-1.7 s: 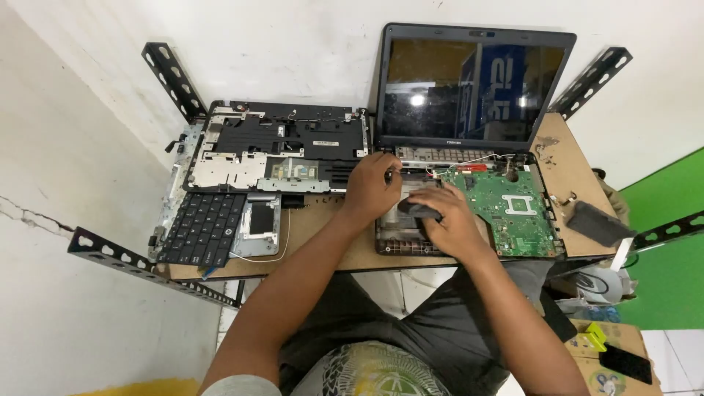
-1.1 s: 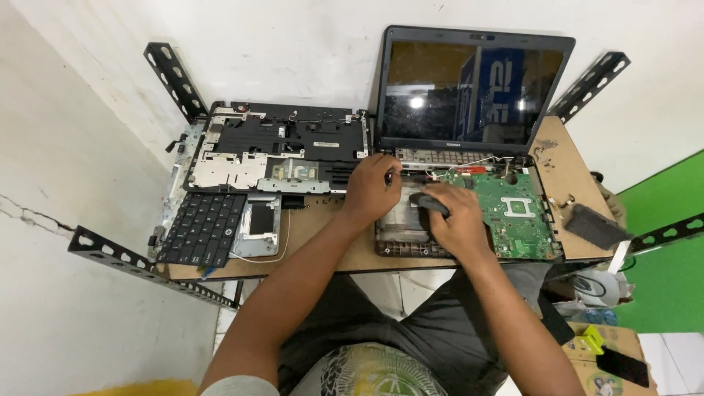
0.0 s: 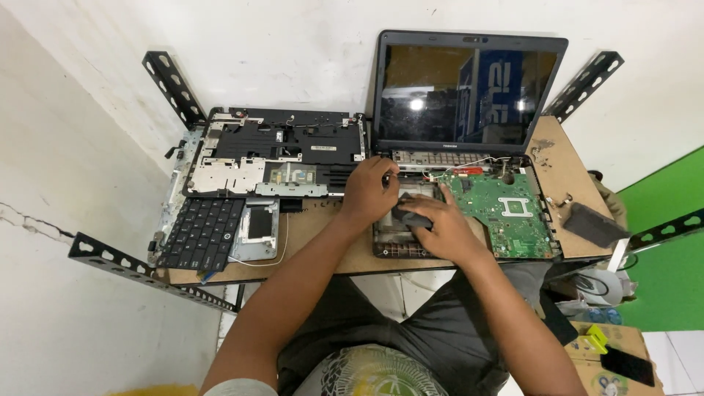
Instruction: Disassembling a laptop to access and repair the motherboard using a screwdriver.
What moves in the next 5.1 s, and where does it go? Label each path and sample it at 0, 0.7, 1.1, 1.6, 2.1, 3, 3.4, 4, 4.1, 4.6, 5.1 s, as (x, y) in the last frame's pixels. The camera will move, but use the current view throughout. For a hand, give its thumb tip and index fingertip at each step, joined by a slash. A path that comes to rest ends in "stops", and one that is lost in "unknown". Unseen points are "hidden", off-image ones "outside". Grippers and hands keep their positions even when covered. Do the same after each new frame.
dark grey cleaning sponge: (412, 219) (411, 220) (423, 204) (427, 213) (414, 211) (424, 198) (403, 201) (399, 205) (400, 208) (398, 207) (407, 205)
right hand: (417, 221)/(398, 211) (415, 223)/(398, 214) (428, 207)/(414, 195) (427, 213)/(424, 222) (417, 214)/(406, 201) (426, 209)/(421, 192) (403, 209)/(397, 201) (403, 210)/(394, 201) (401, 209)/(390, 207) (400, 211)/(395, 203) (409, 204)/(397, 205)

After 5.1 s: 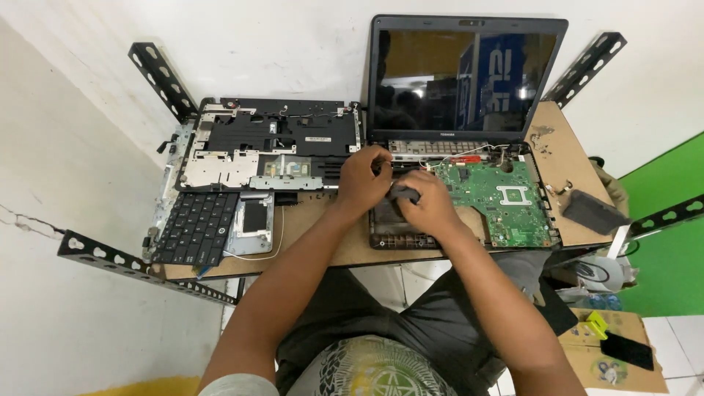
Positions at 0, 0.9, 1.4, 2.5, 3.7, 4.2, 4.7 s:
dark grey cleaning sponge: (404, 194) (410, 188) (395, 205) (410, 184) (406, 202) (417, 185) (408, 194)
right hand: (405, 193)/(394, 194) (410, 188)/(401, 186) (393, 204)/(378, 202) (413, 188)/(398, 172) (399, 207)/(390, 206) (416, 191)/(411, 182) (396, 203)/(394, 194)

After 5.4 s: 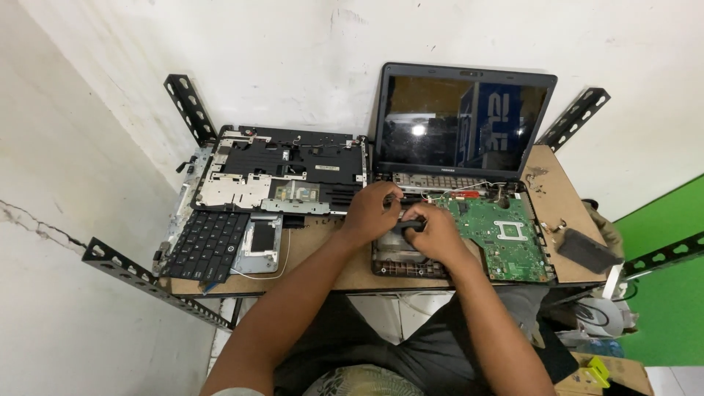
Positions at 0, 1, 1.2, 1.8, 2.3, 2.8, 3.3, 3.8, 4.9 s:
dark grey cleaning sponge: (411, 224) (409, 226) (408, 227) (409, 227) (415, 222) (423, 216) (405, 232) (418, 206) (428, 214)
right hand: (409, 229)/(402, 219) (403, 235)/(393, 226) (400, 234)/(390, 225) (402, 238)/(392, 232) (408, 229)/(400, 220) (418, 218)/(412, 212) (398, 244)/(395, 230) (421, 216)/(423, 189) (415, 212)/(426, 219)

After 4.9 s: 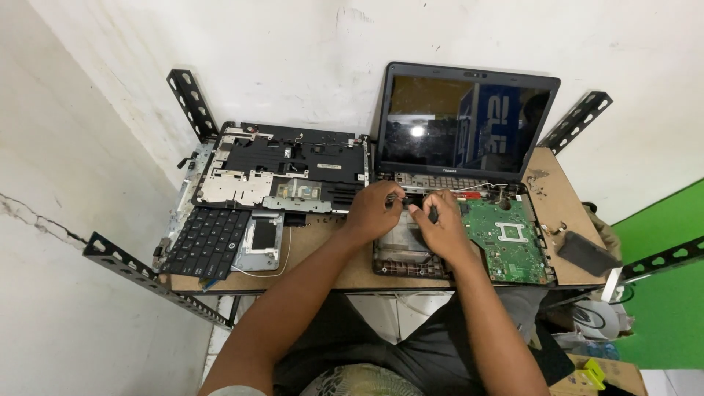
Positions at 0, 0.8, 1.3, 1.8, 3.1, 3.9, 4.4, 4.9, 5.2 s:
dark grey cleaning sponge: (430, 213) (486, 174) (558, 155) (573, 192) (578, 170) (417, 213) (413, 221) stops
left hand: (397, 198)/(404, 197) (398, 206)/(400, 211) (396, 209)/(398, 211) (396, 207)/(398, 210) (399, 206)/(402, 208) (399, 198)/(405, 196) stops
right hand: (417, 211)/(428, 218) (496, 168)/(495, 157) (569, 154)/(572, 137) (582, 186)/(586, 178) (582, 169)/(585, 153) (405, 229)/(408, 214) (412, 237)/(404, 221) (412, 232)/(406, 218) (408, 237)/(401, 226)

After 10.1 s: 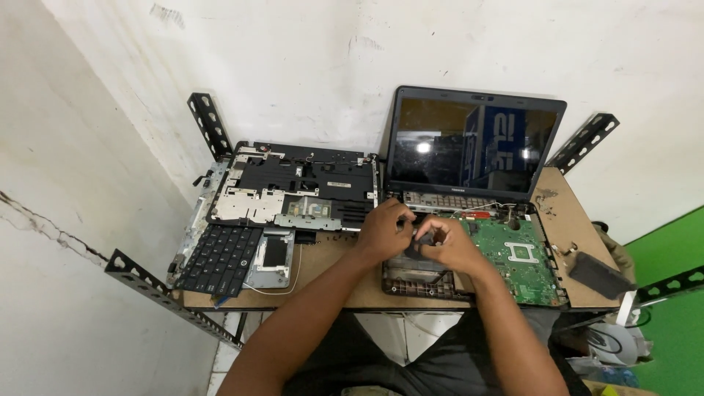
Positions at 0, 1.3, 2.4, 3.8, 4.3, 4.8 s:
dark grey cleaning sponge: (422, 242) (428, 241) (423, 242) (427, 238) (432, 232) (435, 234)
right hand: (421, 254)/(415, 241) (423, 259)/(419, 249) (416, 255)/(412, 245) (421, 250)/(420, 242) (426, 240)/(423, 230) (425, 242)/(423, 235)

